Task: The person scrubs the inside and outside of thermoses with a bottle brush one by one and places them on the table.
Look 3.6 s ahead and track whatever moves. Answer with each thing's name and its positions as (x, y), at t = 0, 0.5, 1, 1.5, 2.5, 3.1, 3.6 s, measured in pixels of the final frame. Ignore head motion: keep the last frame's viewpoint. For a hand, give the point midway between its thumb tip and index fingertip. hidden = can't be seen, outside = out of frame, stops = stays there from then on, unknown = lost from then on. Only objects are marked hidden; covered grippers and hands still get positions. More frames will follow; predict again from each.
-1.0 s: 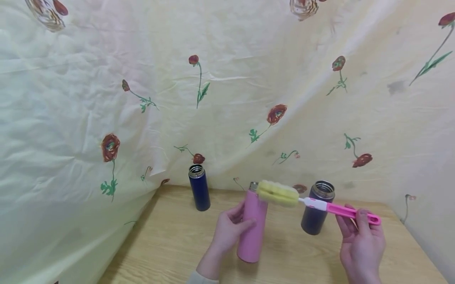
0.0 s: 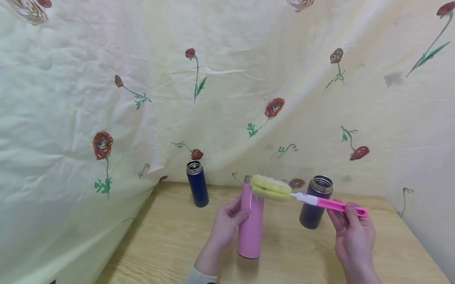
pink thermos: (251, 218) (248, 216) (245, 212) (243, 210) (253, 221) stops
bottle brush with pink handle and yellow sponge head: (310, 200) (304, 206) (299, 213) (294, 229) (314, 200) stops
left hand: (254, 201) (249, 198) (246, 197) (245, 196) (256, 205) (262, 207) (259, 204)
right hand: (355, 202) (350, 204) (341, 205) (332, 209) (363, 202) stops

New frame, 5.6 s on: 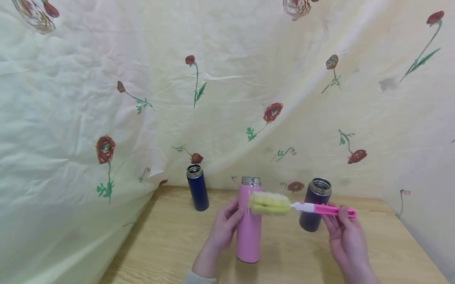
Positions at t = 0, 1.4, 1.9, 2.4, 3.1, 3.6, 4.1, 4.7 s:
bottle brush with pink handle and yellow sponge head: (303, 207) (302, 203) (305, 203) (300, 215) (297, 238) (303, 221) (309, 204) (306, 203)
left hand: (251, 201) (255, 205) (254, 205) (249, 201) (249, 201) (255, 206) (257, 208) (260, 210)
right hand: (349, 207) (349, 205) (350, 205) (345, 211) (337, 218) (348, 207) (358, 204) (357, 204)

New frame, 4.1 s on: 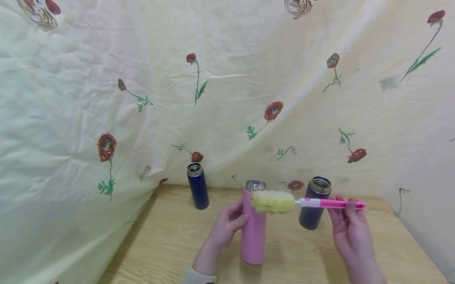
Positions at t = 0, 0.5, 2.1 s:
bottle brush with pink handle and yellow sponge head: (309, 203) (306, 202) (300, 218)
right hand: (358, 202) (357, 202) (343, 212)

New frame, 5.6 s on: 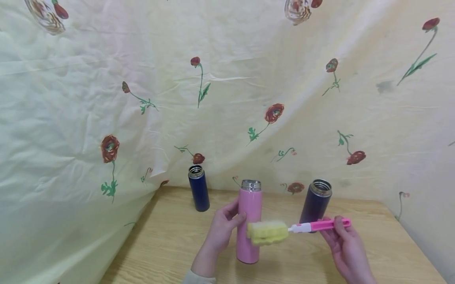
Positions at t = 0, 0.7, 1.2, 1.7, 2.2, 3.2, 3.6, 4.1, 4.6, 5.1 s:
bottle brush with pink handle and yellow sponge head: (300, 228) (296, 242) (302, 221) (305, 203) (307, 202) (301, 216) (295, 233) (310, 207) stops
left hand: (253, 204) (252, 203) (254, 205) (257, 209) (260, 208) (253, 204) (250, 201) (255, 206) (260, 209) (260, 211)
right hand: (343, 220) (336, 221) (346, 210) (353, 203) (356, 202) (348, 204) (334, 208) (360, 202) stops

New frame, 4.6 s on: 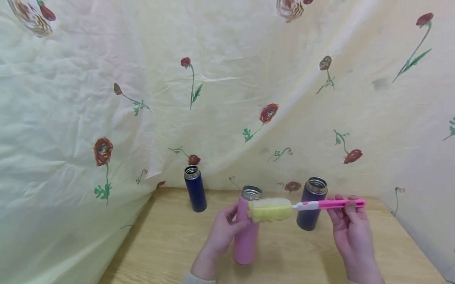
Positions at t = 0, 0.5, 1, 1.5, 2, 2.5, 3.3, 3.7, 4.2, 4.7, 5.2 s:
pink thermos: (247, 226) (251, 228) (248, 224) (246, 219) (246, 219) (251, 226) (251, 225) (249, 224) (244, 213) (244, 204) (242, 203)
bottle brush with pink handle and yellow sponge head: (307, 206) (308, 203) (298, 212) (289, 235) (295, 221) (307, 203) (310, 201) (302, 214) (292, 232) (292, 238) (288, 239)
left hand: (256, 210) (257, 212) (250, 204) (248, 203) (248, 202) (253, 207) (255, 208) (251, 204) (246, 199) (243, 188) (241, 187)
right hand: (359, 199) (357, 201) (345, 203) (325, 209) (337, 203) (356, 201) (357, 201) unknown

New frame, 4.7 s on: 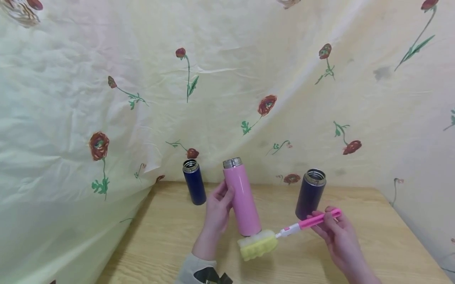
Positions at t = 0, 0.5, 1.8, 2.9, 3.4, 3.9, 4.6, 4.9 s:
pink thermos: (242, 197) (240, 197) (245, 199) (274, 189) (279, 191) stops
bottle brush with pink handle and yellow sponge head: (291, 230) (287, 232) (294, 231) (347, 235) (347, 233) (332, 224) (309, 210) (282, 201)
left hand: (241, 181) (239, 181) (244, 182) (275, 178) (280, 183) (280, 184) (221, 188) (193, 181)
right hand: (332, 212) (329, 215) (335, 215) (394, 225) (396, 222) unknown

